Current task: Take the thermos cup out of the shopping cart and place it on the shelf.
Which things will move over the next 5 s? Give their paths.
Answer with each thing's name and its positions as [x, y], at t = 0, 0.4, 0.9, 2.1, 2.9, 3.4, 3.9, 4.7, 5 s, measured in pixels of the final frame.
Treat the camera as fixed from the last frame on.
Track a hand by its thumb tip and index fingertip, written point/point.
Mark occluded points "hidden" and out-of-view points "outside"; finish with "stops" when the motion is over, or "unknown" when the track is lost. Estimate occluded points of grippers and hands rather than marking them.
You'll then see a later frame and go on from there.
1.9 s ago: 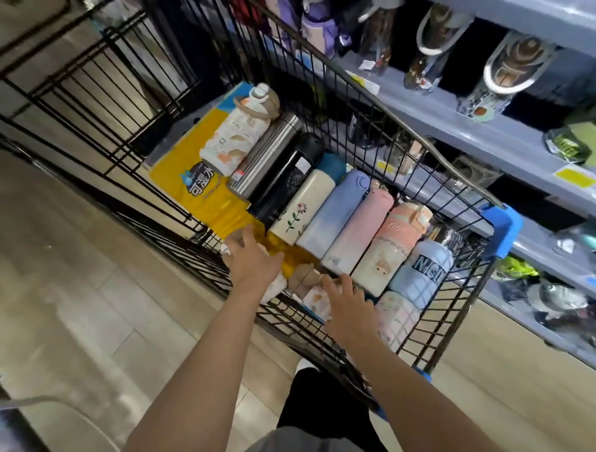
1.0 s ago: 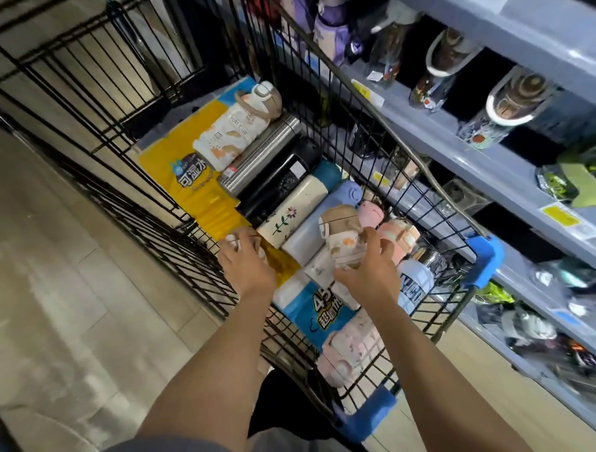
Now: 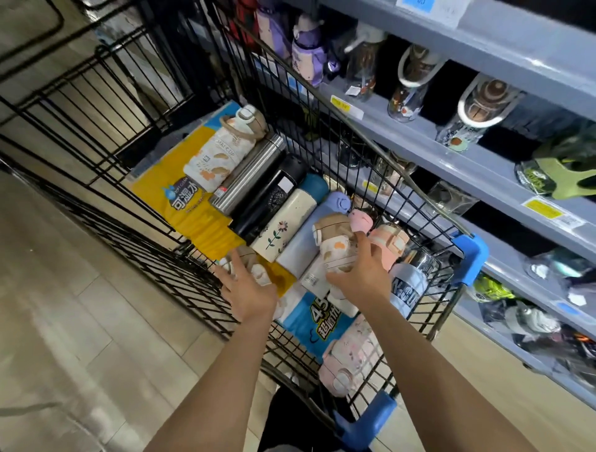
short white thermos with brown lid: [251, 274] [282, 228] outside [253, 245] hidden hidden hidden hidden hidden
short white thermos with brown lid: [337, 245] [365, 233] outside [314, 249] outside hidden hidden hidden hidden
left hand: [272, 283]/[235, 250] [317, 247]/[270, 192] outside [282, 259]/[239, 211] unknown
right hand: [330, 275]/[355, 233] [347, 262]/[389, 218] outside [309, 273]/[340, 233] outside unknown

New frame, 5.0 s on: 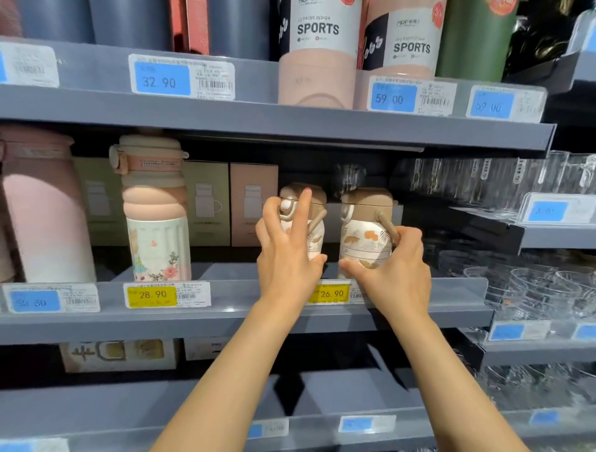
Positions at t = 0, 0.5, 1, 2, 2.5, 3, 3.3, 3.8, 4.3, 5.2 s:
short white thermos with brown lid: [305, 230] [295, 232] [300, 232] [287, 246] stops
short white thermos with brown lid: [366, 235] [365, 235] [355, 237] [350, 248] stops
left hand: [324, 253]/[306, 190] [314, 249]/[290, 185] [320, 250]/[296, 187] [140, 368]/[138, 335] unknown
right hand: [338, 262]/[388, 234] [345, 245]/[381, 215] [339, 248]/[378, 203] [209, 356]/[235, 311] unknown

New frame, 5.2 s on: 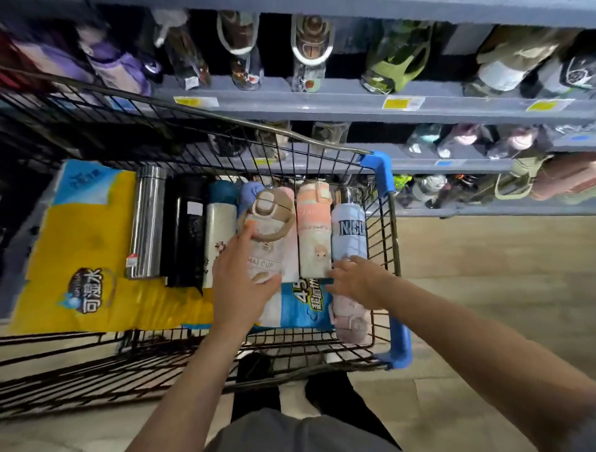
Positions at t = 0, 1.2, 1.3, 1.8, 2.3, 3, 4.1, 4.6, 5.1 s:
tall white thermos with brown lid: [266, 238] [242, 282] [231, 275] [223, 247] [238, 247] outside outside outside outside
short pink floral thermos: [350, 312] [332, 296] [313, 261] [292, 228] [300, 219] outside outside outside outside
left hand: [280, 276]/[253, 223] [286, 294]/[220, 289] [277, 285]/[209, 281] [264, 266]/[198, 248] [283, 268]/[217, 249] outside unknown
right hand: [351, 292]/[322, 282] [352, 291]/[313, 294] [340, 268]/[301, 251] [310, 250]/[282, 217] [317, 243]/[288, 207] outside unknown

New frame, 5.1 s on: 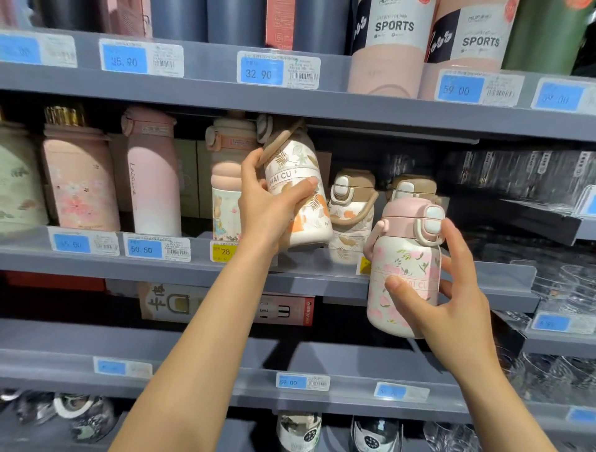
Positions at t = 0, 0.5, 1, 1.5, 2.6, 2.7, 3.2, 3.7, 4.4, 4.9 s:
tall white thermos with brown lid: [294, 184] [296, 183] [290, 182] [303, 192] [285, 201] stops
short pink floral thermos: [406, 267] [398, 280] [405, 282] [437, 263] [495, 218] [501, 214] [489, 209] [480, 226] [497, 228] hidden
left hand: [314, 183]/[263, 148] [315, 183]/[264, 153] [316, 191]/[266, 151] [323, 216]/[285, 159] [375, 243]/[372, 210] [405, 247]/[410, 211] [419, 256]/[415, 215] [419, 254]/[415, 215] [371, 283]/[364, 255] outside
right hand: [387, 280]/[448, 219] [380, 296]/[435, 227] [390, 301]/[443, 231] [412, 279]/[480, 218] [473, 222]/[548, 178] [480, 216]/[556, 174] [461, 214]/[521, 175] [450, 238]/[509, 195] [417, 282]/[435, 249] outside

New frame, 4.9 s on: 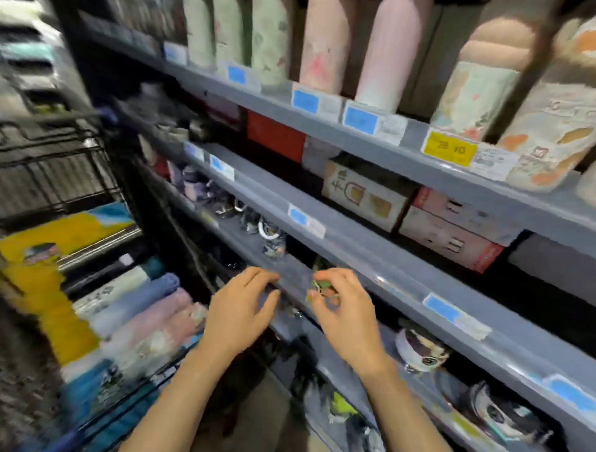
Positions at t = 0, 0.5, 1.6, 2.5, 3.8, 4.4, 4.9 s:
stainless steel thermos: [98, 249] [98, 249] [98, 249] [89, 231] [70, 223] [108, 231] [171, 198]
black thermos: [104, 270] [104, 270] [104, 270] [105, 265] [96, 246] [172, 263] [221, 228]
left hand: [280, 291]/[279, 284] [91, 345]/[94, 333] [78, 244]/[88, 227] [88, 248]/[104, 227] [77, 249]/[84, 221] [142, 251]/[127, 204] [196, 218]/[186, 177]
right hand: [310, 291]/[308, 281] [144, 334]/[158, 320] [77, 274]/[117, 265] [98, 259]/[128, 252] [72, 248]/[104, 224] [148, 281]/[190, 229] [199, 240]/[248, 192]

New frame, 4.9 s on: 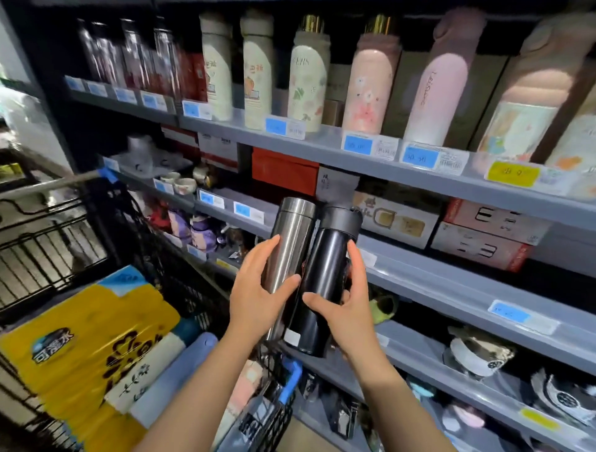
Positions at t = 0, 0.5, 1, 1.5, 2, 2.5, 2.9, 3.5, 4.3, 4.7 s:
stainless steel thermos: [287, 261] [269, 198] [265, 182] [268, 173] [234, 168] [228, 167] stops
black thermos: [322, 280] [304, 223] [300, 215] [294, 209] [273, 205] [266, 206] [273, 209] [276, 198] [284, 186] [277, 183]
left hand: [298, 275]/[280, 236] [270, 219]/[267, 186] [254, 203]/[277, 174] [263, 192]/[269, 175] [246, 181]/[238, 162] [240, 181]/[236, 163] [237, 184]/[237, 162] [261, 211]/[261, 200] [238, 197]/[228, 175] [233, 189]/[216, 167]
right hand: [303, 297]/[347, 241] [283, 231]/[327, 201] [282, 224]/[324, 195] [278, 218]/[317, 189] [258, 217]/[292, 185] [250, 218]/[284, 186] [256, 222]/[289, 190] [260, 199]/[290, 172] [268, 180]/[302, 178] [261, 187]/[293, 172]

